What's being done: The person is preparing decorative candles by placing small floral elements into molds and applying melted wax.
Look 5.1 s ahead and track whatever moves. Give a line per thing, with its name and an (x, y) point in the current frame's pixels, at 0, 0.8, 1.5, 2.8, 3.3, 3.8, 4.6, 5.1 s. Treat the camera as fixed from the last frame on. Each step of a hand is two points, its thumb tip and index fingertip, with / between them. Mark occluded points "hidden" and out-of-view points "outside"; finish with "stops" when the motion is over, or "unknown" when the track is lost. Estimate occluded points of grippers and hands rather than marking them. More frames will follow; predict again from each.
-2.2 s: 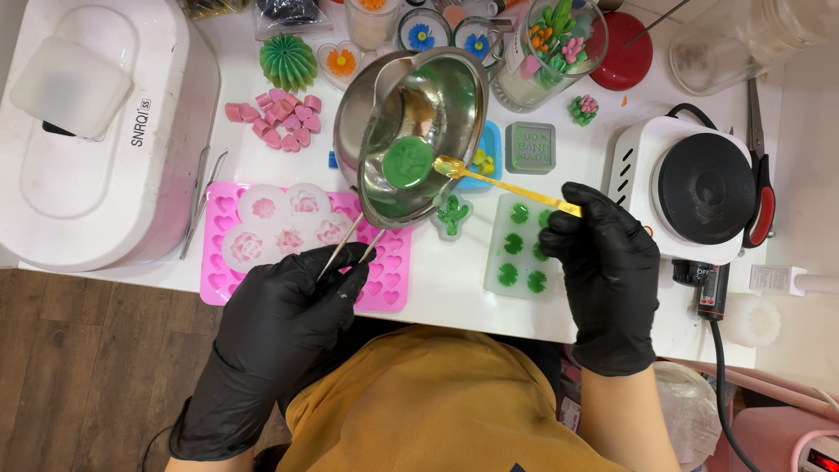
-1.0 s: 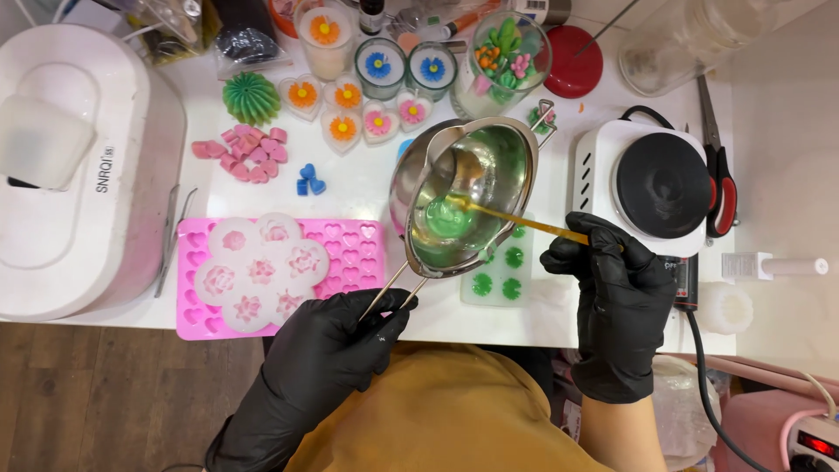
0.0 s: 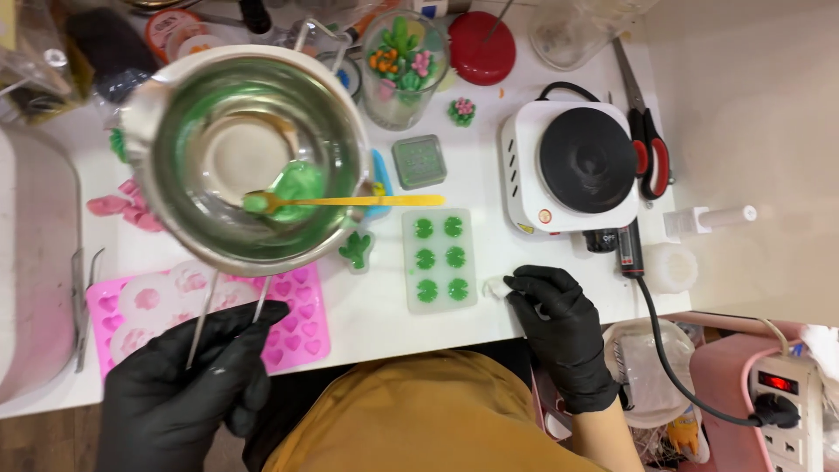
steel melting pot with wire handle: (249, 157) (182, 158) (140, 180) (180, 180) (451, 171) (600, 166) (627, 137) (627, 137)
long gold spoon: (345, 201) (296, 194) (255, 202) (278, 208) (501, 230) (647, 217) (653, 173) (653, 173)
crumpled white tissue: (499, 287) (555, 287) stops
left hand: (247, 349)/(257, 318) (207, 350)/(217, 322) (181, 370)/(193, 338) (199, 362)/(226, 335) (383, 316)/(404, 313) (543, 259)/(547, 274) (413, 211)/(429, 181) (335, 281)/(326, 241)
right hand: (513, 300)/(513, 279) (533, 254)/(535, 236) (375, 155)/(380, 132) (376, 289)/(347, 214) (568, 304)/(587, 230) (657, 303)/(680, 262) (641, 312)/(640, 282) (402, 279)/(394, 240)

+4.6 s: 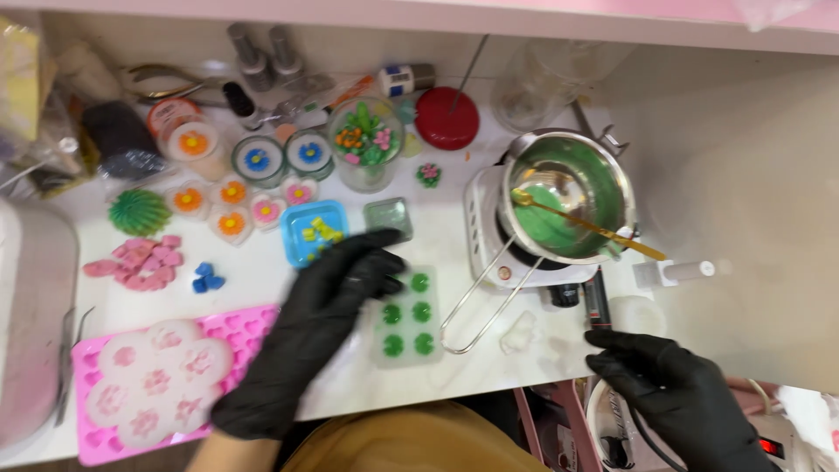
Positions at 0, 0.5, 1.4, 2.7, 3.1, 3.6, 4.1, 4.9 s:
blue tray of yellow wax pieces: (316, 233) (316, 233) (315, 229) (575, 341) stops
small green cactus mold: (328, 304) (328, 304) (328, 304) (328, 304) (328, 304) (328, 304) (316, 312) (304, 306)
left hand: (372, 268)/(392, 238) (309, 331)/(301, 292) (301, 269)/(285, 274) (312, 312)/(314, 285) (303, 328)/(291, 278) (314, 332)/(303, 293) (312, 326)/(304, 305) (304, 321)/(298, 296)
right hand: (610, 362)/(609, 330) (371, 330)/(362, 292) (347, 265)/(337, 247) (580, 404)/(602, 358) (419, 407)/(420, 365) (354, 314)/(342, 277) (351, 310)/(334, 285) (342, 304)/(324, 279)

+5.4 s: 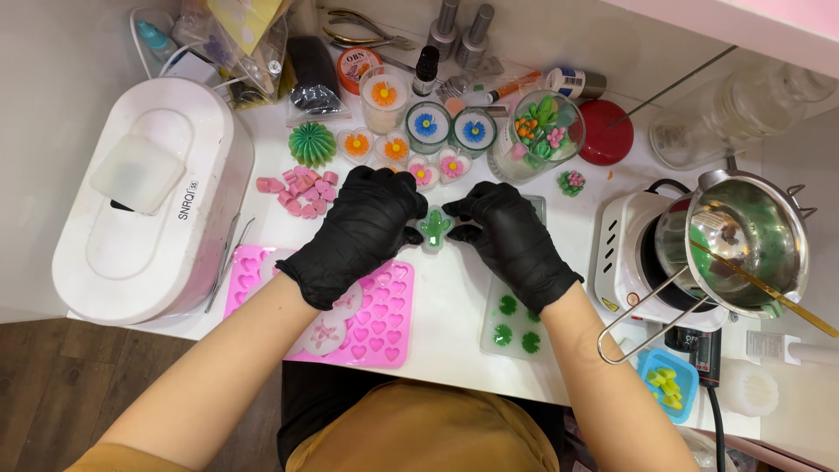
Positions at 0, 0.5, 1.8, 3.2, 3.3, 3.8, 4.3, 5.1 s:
square green mold with lettering: (534, 208) (534, 208) (525, 216) hidden hidden hidden (521, 225) (330, 189)
left hand: (414, 245)/(416, 216) (409, 235)/(413, 205) (479, 273)/(470, 236) (489, 220)/(482, 206) (489, 218)/(481, 206) (502, 215)/(496, 211) (505, 216)/(500, 206) (319, 165)/(309, 162)
right hand: (451, 237)/(451, 212) (449, 230)/(445, 202) (515, 225)/(545, 193) (485, 248)/(505, 186) (482, 248)/(503, 185) (483, 245)/(515, 172) (492, 246)/(536, 169) (535, 278)/(558, 228)

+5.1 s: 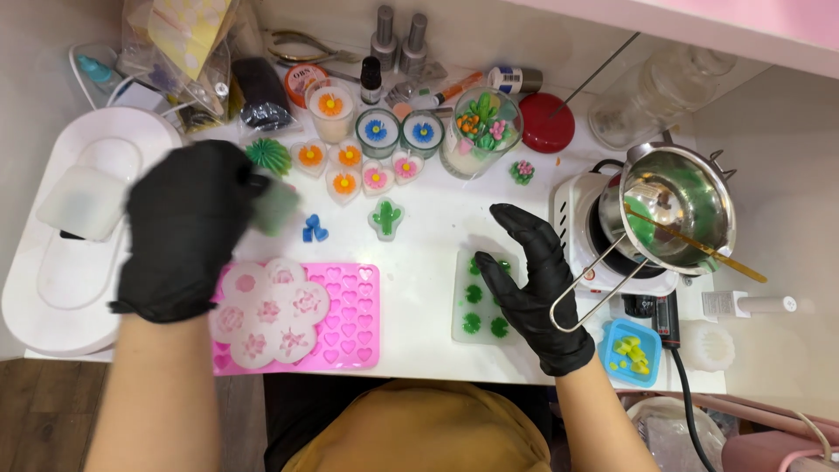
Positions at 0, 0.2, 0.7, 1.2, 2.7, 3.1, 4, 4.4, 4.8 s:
square green mold with lettering: (273, 207) (261, 209) (258, 220) stops
six-cavity mold with green leaves: (484, 296) (484, 296) (484, 296) (493, 292) (480, 285) (473, 265) (468, 254) stops
left hand: (257, 185)/(246, 183) (231, 192)/(227, 196) (410, 309)/(415, 283) (444, 260)/(463, 242) (455, 245)/(462, 235) (448, 231)/(450, 218) (427, 239)/(436, 228) (421, 255)/(424, 247) (418, 275)/(418, 248)
right hand: (483, 264)/(495, 214) (490, 282)/(495, 239) (518, 345)/(535, 309) (503, 359)/(522, 329) (512, 334)/(509, 317) (504, 312)/(506, 300) (451, 323)/(520, 253) (458, 313)/(522, 245) (478, 304)/(530, 229)

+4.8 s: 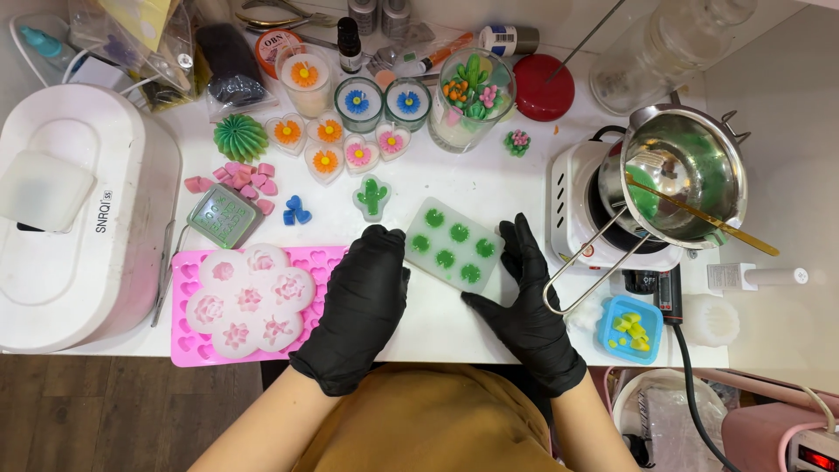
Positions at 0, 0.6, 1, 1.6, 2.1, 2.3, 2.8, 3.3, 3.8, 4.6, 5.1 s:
six-cavity mold with green leaves: (451, 245) (457, 215) (456, 191) (453, 182) (456, 181) (450, 186) stops
left hand: (401, 270)/(401, 242) (401, 238)/(407, 211) (404, 221)/(413, 201) (407, 210)/(416, 192) (426, 223)/(409, 198) (409, 218)/(388, 195) (394, 229)/(375, 205) (392, 234)/(375, 213) (394, 235)/(377, 216) (335, 251)/(313, 229) (172, 287)/(147, 272)
right hand: (465, 297)/(519, 219) (470, 266)/(513, 205) (488, 239)/(511, 171) (489, 225)/(514, 166) (460, 222)/(470, 202) (463, 222)/(470, 204) (465, 219)/(474, 200) (476, 212)/(473, 205) (467, 218)/(474, 203) unknown

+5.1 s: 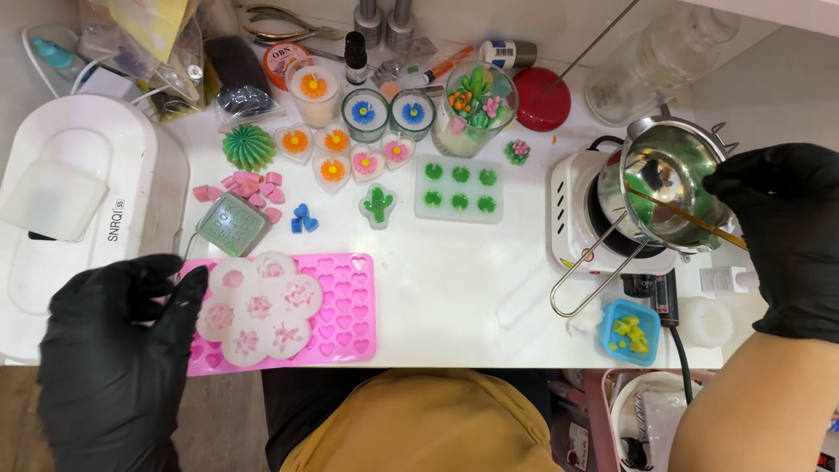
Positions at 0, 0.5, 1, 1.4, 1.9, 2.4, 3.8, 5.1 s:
steel melting pot with wire handle: (672, 176) (669, 183) (669, 189) (649, 177) (649, 177) (649, 177) (649, 177) (527, 262)
long gold spoon: (687, 216) (687, 216) (687, 216) (687, 216) (687, 216) (687, 216) (687, 216) (616, 281)
pink silicone heart mold: (277, 312) (277, 312) (277, 312) (277, 312) (293, 300) (323, 308) (493, 298) (493, 298)
translucent flower-shaped mold: (260, 308) (260, 308) (260, 308) (260, 308) (256, 304) (291, 311) (341, 297) (341, 297)
left hand: (194, 276)/(170, 262) (135, 278)/(114, 262) (202, 256)/(182, 230) (218, 314)/(182, 280) (251, 315)/(213, 295) (264, 313)/(246, 301) (558, 270)/(535, 235) (449, 377)/(445, 364)

